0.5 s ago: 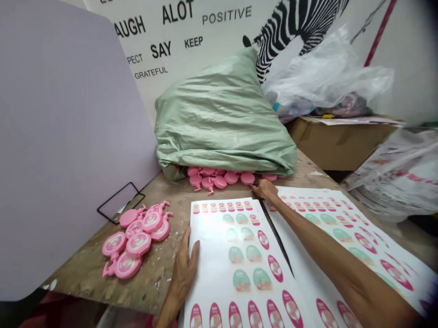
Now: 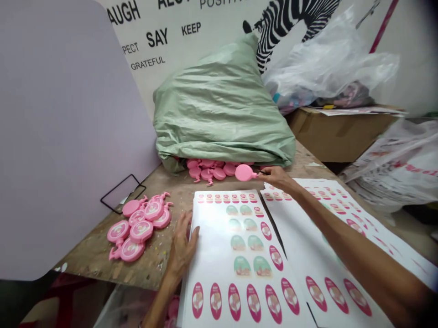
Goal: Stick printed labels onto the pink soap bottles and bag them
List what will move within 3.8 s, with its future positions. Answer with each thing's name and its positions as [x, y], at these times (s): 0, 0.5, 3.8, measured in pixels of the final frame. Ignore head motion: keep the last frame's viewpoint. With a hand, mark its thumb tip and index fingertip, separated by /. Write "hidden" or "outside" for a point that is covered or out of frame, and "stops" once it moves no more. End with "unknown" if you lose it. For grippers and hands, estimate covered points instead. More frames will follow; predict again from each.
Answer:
plain pink soap bottle: [244, 172] [208, 262] [186, 268]
black tweezers: [263, 173] [266, 215] [273, 246]
left hand: [195, 225]/[193, 211] [219, 259]/[218, 247] [190, 271]/[187, 255]
right hand: [252, 175]/[259, 181] [252, 228]/[258, 219] [273, 250]/[276, 247]

